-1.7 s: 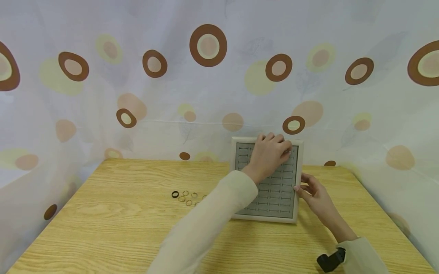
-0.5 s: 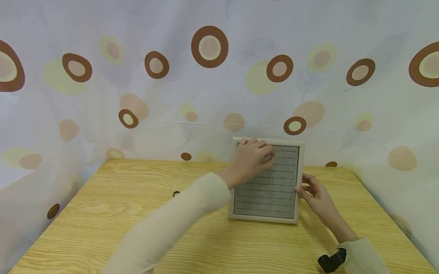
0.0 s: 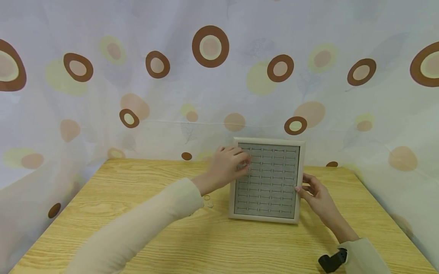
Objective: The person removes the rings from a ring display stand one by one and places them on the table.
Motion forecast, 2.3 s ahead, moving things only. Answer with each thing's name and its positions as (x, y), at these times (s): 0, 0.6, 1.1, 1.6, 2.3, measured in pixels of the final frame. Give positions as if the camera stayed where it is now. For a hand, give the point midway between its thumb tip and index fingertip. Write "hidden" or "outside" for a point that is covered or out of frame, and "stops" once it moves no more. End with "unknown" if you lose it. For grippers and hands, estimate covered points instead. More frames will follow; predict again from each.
silver ring with sparkling stone: (247, 164) (205, 180) (183, 193) hidden hidden
left hand: (252, 165) (212, 179) (191, 193) (184, 200) (185, 203)

